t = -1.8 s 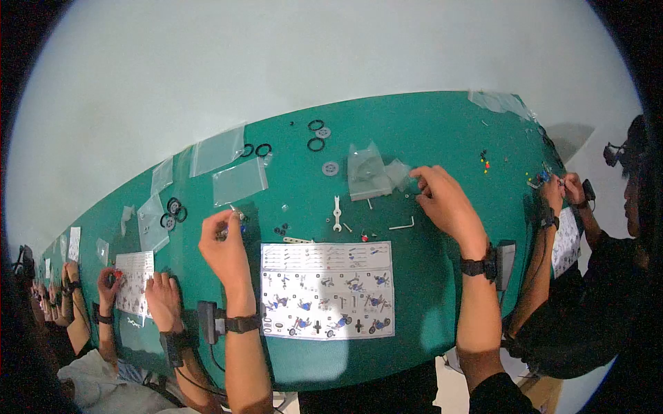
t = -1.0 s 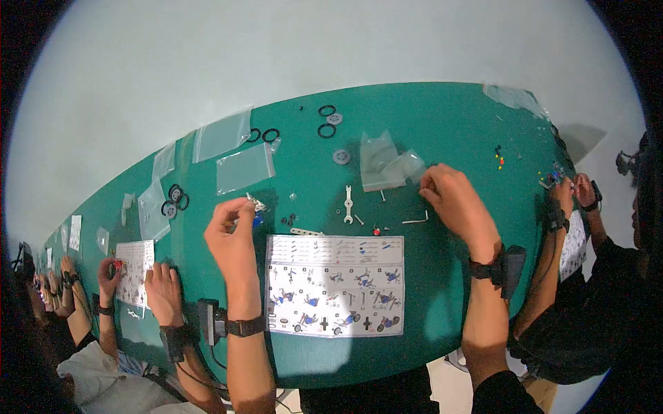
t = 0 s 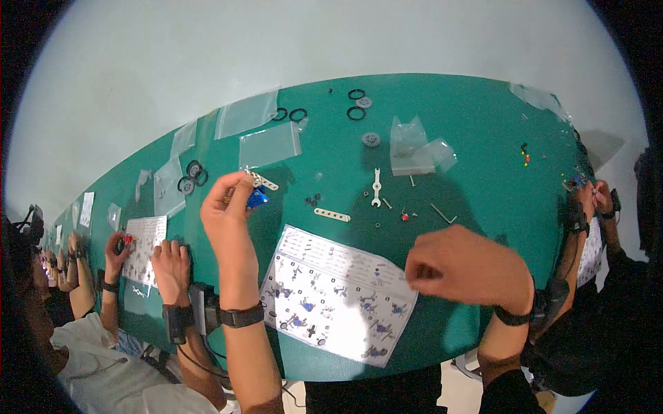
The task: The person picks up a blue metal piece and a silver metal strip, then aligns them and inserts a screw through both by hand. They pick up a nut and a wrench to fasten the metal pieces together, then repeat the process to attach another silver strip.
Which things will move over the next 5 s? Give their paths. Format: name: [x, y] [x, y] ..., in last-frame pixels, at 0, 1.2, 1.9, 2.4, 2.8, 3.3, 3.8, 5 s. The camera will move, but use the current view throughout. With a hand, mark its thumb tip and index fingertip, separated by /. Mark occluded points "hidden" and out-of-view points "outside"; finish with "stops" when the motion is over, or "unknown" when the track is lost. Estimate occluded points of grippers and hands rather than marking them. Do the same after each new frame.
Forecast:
printed instruction sheet: [337, 294] [301, 324] stops
small clear plastic bag: [438, 156] [446, 160] [441, 146] [441, 146] [441, 146] [459, 168] stops
crumpled clear zip bag: [410, 147] [410, 147] [410, 145] [420, 143] [404, 162] stops
right hand: [417, 285]/[420, 276] [476, 141]/[470, 142] [437, 168]/[439, 160] [455, 155]/[457, 149] [438, 179]/[441, 175] [486, 155]/[490, 154] [433, 181]/[434, 180] [419, 205]/[422, 202]

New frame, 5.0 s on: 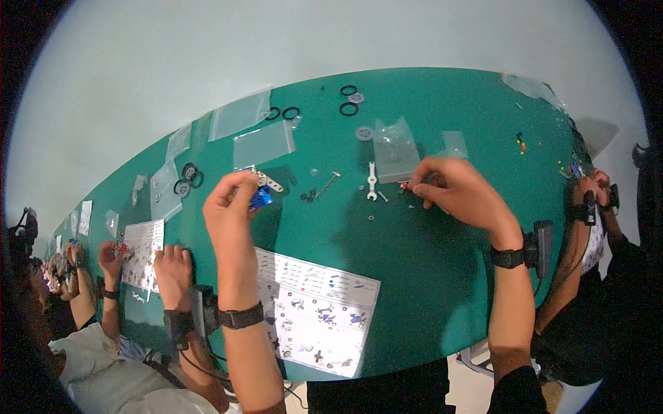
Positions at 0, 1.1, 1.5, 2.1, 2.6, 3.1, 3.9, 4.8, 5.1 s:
blue and silver metal model assembly: [261, 190] [260, 191] [255, 193] [317, 199] [352, 212] stops
printed instruction sheet: [313, 312] [326, 271] [326, 255] [325, 287] stops
left hand: [250, 177]/[254, 176] [248, 178]/[254, 177] [245, 179]/[251, 178] [318, 191]/[319, 188] [355, 207]/[355, 203] stops
right hand: [418, 188]/[420, 186] [400, 238]/[401, 234] [400, 212]/[393, 204] [368, 214]/[370, 205] [368, 205]/[368, 200] [366, 210]/[368, 203] [370, 210]/[373, 205] stops

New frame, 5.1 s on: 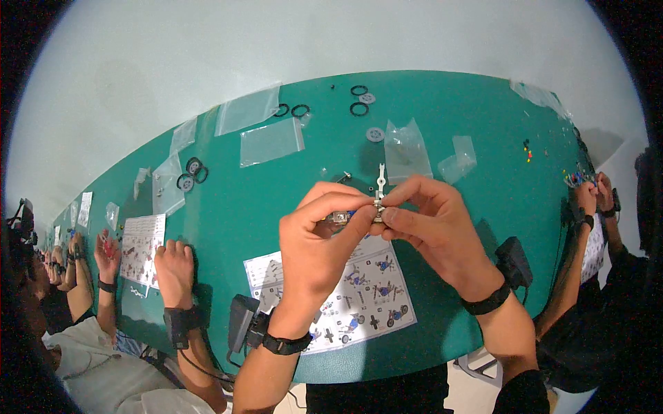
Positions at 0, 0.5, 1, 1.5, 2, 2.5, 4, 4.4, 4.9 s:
left hand: [368, 213]/[371, 202] [373, 216]/[375, 198] [373, 217]/[374, 200] [373, 221]/[376, 200] [377, 223]/[379, 210] [369, 213]/[372, 204] [363, 208]/[366, 207] [346, 199]/[359, 198] [363, 209]/[370, 202]
right hand: [387, 211]/[384, 207] [393, 201]/[390, 200] [393, 201]/[388, 199] [395, 209]/[390, 202] [392, 214]/[391, 207] [388, 212]/[384, 203] [384, 210]/[390, 205] [382, 228]/[385, 213] [389, 227]/[398, 218]

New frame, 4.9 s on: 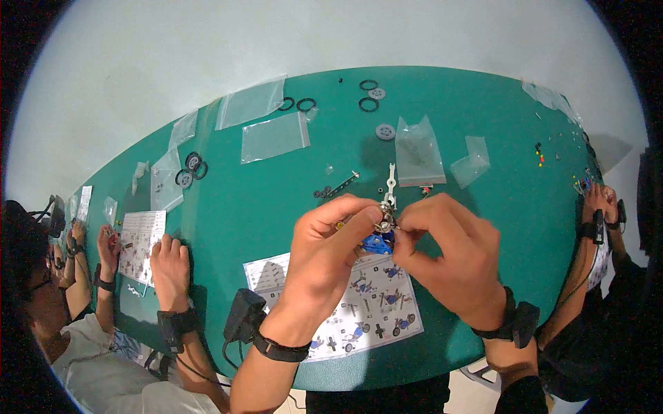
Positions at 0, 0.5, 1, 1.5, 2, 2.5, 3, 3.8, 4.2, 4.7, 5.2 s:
left hand: [375, 216]/[383, 208] [376, 229]/[382, 223] [379, 227]/[385, 212] [374, 216]/[383, 205] [373, 218]/[383, 210] [378, 215]/[386, 209] [377, 213]/[382, 205] [385, 222]/[388, 213] [389, 224]/[389, 218] [381, 219]/[382, 215] [382, 219]/[384, 211]
right hand: [402, 236]/[413, 228] [405, 249]/[417, 239] [407, 242]/[419, 231] [406, 243]/[417, 229] [409, 241]/[417, 233] [404, 238]/[412, 225] [396, 224]/[403, 217] [400, 215]/[408, 207] [405, 220]/[401, 205] [399, 215]/[391, 208] [399, 217]/[395, 200]

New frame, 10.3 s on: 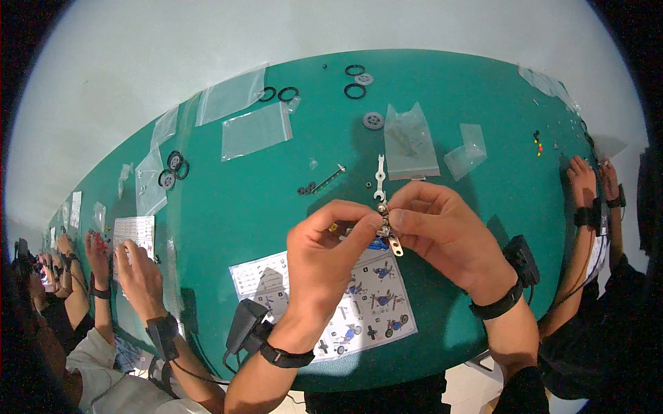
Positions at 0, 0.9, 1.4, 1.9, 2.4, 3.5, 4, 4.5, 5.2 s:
blue and silver metal model assembly: [380, 232] [377, 226] [378, 226] [375, 226] [375, 226] [375, 227] [374, 225] [370, 229] [376, 250]
left hand: [375, 222]/[376, 217] [374, 223]/[371, 217] [376, 222]/[371, 212] [374, 219]/[372, 203] [375, 221]/[375, 197] [371, 218]/[369, 205] [370, 227]/[376, 204] [363, 222]/[364, 202] [357, 226]/[362, 224]
right hand: [395, 215]/[386, 210] [392, 223]/[387, 215] [390, 221]/[385, 218] [389, 219]/[385, 219] [389, 218]/[388, 220] [391, 219]/[387, 218] [389, 225]/[390, 222] [391, 226]/[385, 218] [391, 238]/[392, 223]

